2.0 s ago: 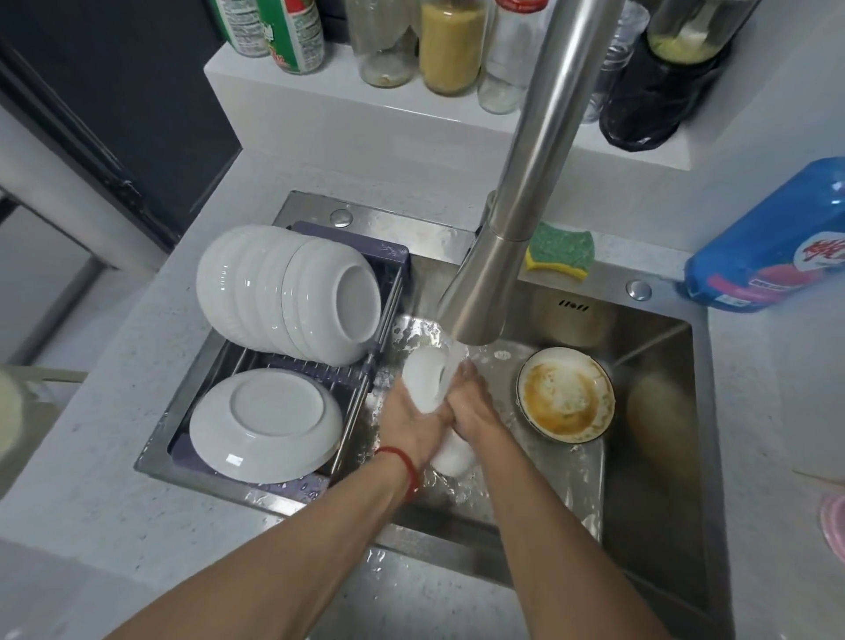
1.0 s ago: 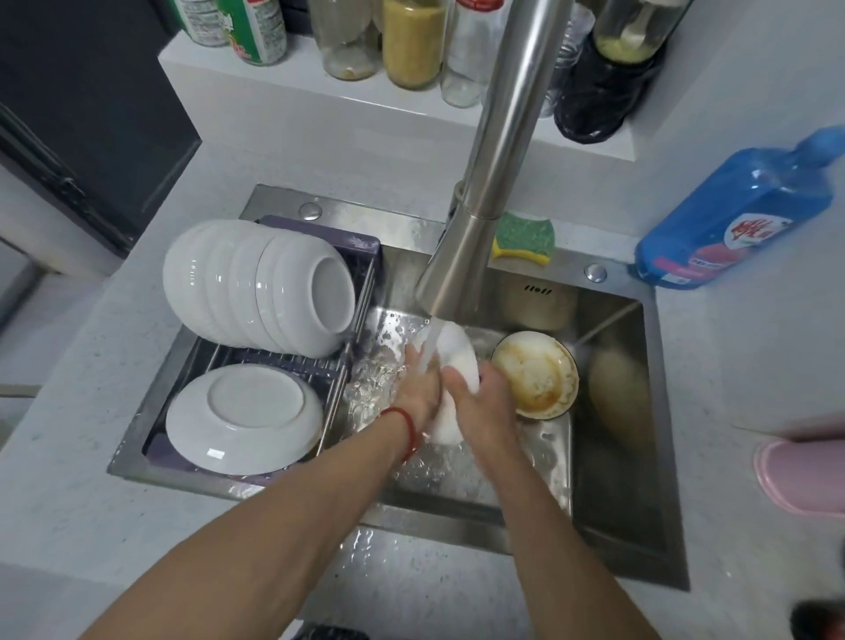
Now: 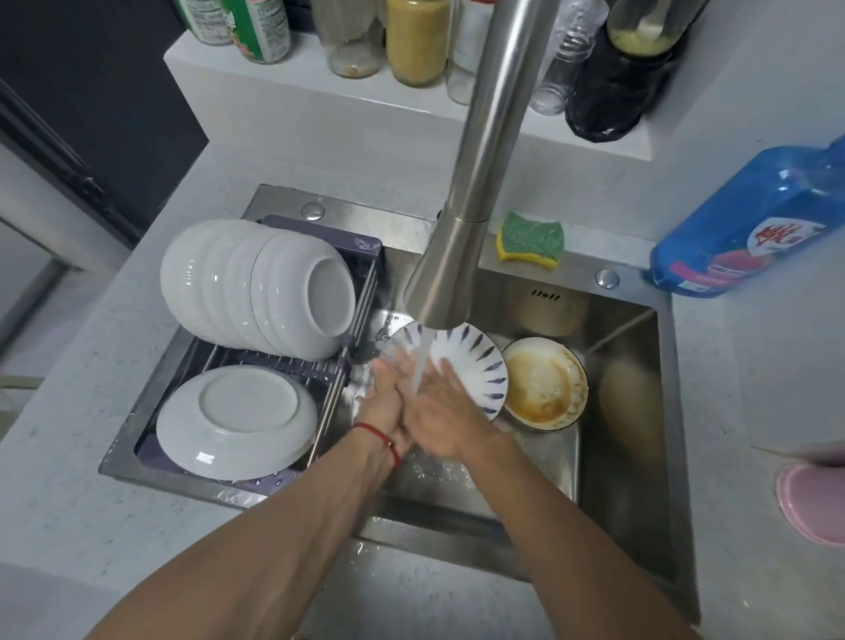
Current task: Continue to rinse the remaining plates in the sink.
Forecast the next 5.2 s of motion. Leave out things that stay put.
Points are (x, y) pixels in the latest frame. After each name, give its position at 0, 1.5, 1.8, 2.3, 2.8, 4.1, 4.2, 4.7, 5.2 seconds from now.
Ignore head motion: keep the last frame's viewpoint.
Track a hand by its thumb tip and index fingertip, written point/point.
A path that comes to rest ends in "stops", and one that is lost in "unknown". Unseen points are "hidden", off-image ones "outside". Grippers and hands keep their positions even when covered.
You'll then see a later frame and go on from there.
white plate with blue stripes: (445, 375) (446, 365) (440, 381) (423, 406) (351, 410) (243, 409) stops
white plate with thin dark rim: (543, 383) (543, 383) (543, 383) (543, 383) (543, 383) (543, 382) (542, 382) (443, 376) (444, 390)
left hand: (379, 355)/(424, 370) (438, 337)/(412, 335) (430, 371)/(406, 365) (415, 397)/(426, 405) (331, 397)/(309, 379) (451, 443)/(460, 440) (448, 443)/(459, 440) (400, 405)/(409, 412) (400, 435)/(412, 414)
right hand: (391, 396)/(380, 354) (446, 391)/(440, 389) (485, 393)/(470, 388) (405, 340)/(418, 356) (399, 398)/(394, 409) (540, 424)/(551, 414) (540, 422)/(551, 414) (486, 420)/(477, 407) (411, 384)/(437, 351)

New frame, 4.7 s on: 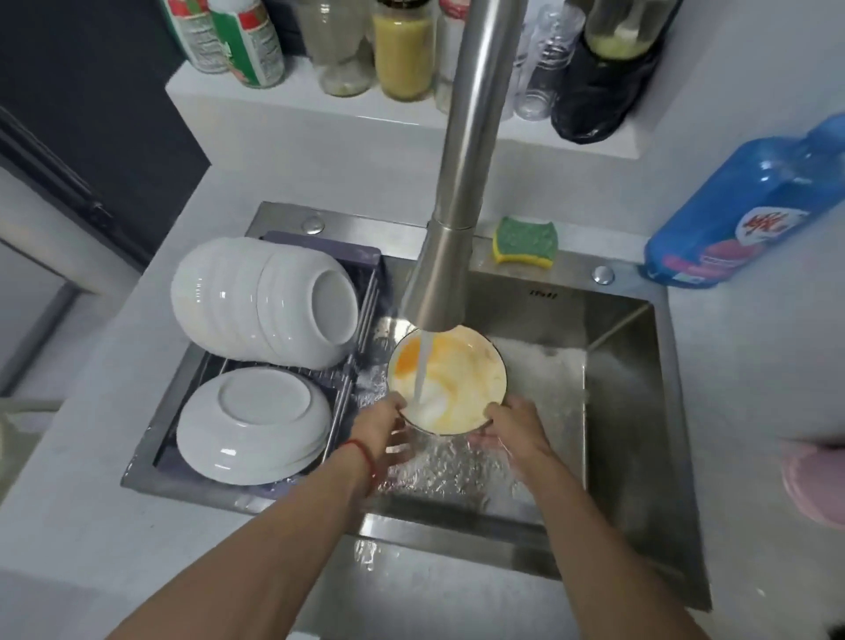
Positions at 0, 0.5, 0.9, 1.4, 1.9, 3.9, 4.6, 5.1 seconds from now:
white plate with thin dark rim: (446, 379) (447, 392) (458, 394) (445, 383) (431, 383) (432, 406) (432, 385) (441, 373)
left hand: (406, 409)/(414, 415) (406, 438)/(417, 417) (417, 438)/(431, 415) (411, 429)/(412, 405) (395, 427)/(405, 401) (439, 402)/(432, 374) (386, 345)/(403, 367) (375, 346)/(412, 366)
right hand: (490, 420)/(481, 407) (415, 388)/(439, 354) (433, 401)/(437, 391) (403, 417)/(395, 402) (454, 455)/(440, 430) (419, 336)/(418, 346) (406, 425)/(417, 404) (401, 420)/(382, 397)

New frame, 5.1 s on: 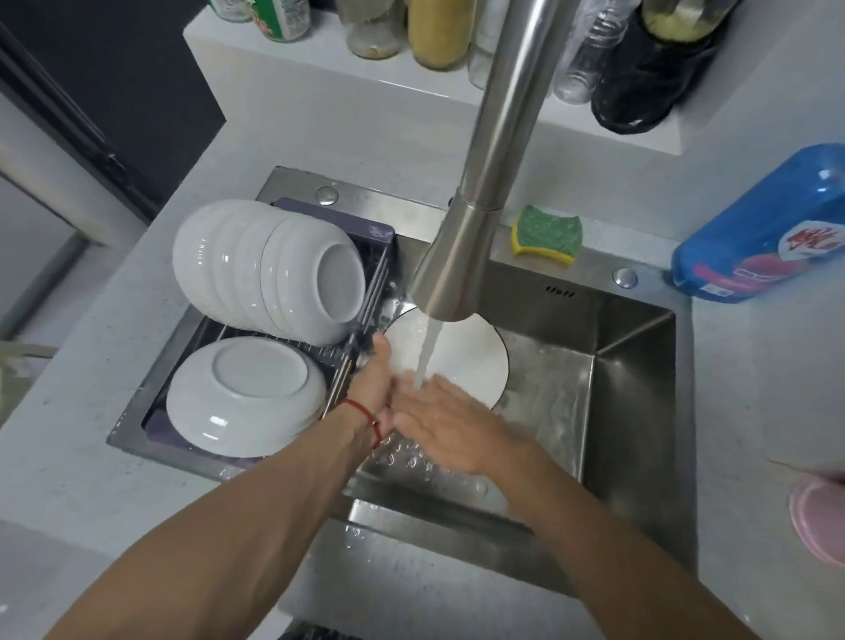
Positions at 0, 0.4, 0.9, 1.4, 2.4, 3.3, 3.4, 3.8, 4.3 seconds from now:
white plate with thin dark rim: (445, 363) (449, 363) (431, 364) (441, 364) (415, 373) (232, 401) (222, 398) (226, 403) (213, 404)
left hand: (379, 328)/(415, 352) (390, 334)/(420, 360) (383, 331)/(405, 360) (379, 325)/(419, 348) (433, 366)/(412, 343) (236, 365)/(234, 364) (223, 353)/(216, 365) (204, 361)/(177, 353) (351, 337)/(353, 326)
right hand: (398, 408)/(381, 382) (401, 398)/(393, 369) (416, 419)/(407, 402) (442, 444)/(425, 404) (439, 330)/(438, 339) (412, 407)/(402, 421) (411, 406)/(405, 417) (470, 346)/(463, 346) (502, 230)/(489, 240)

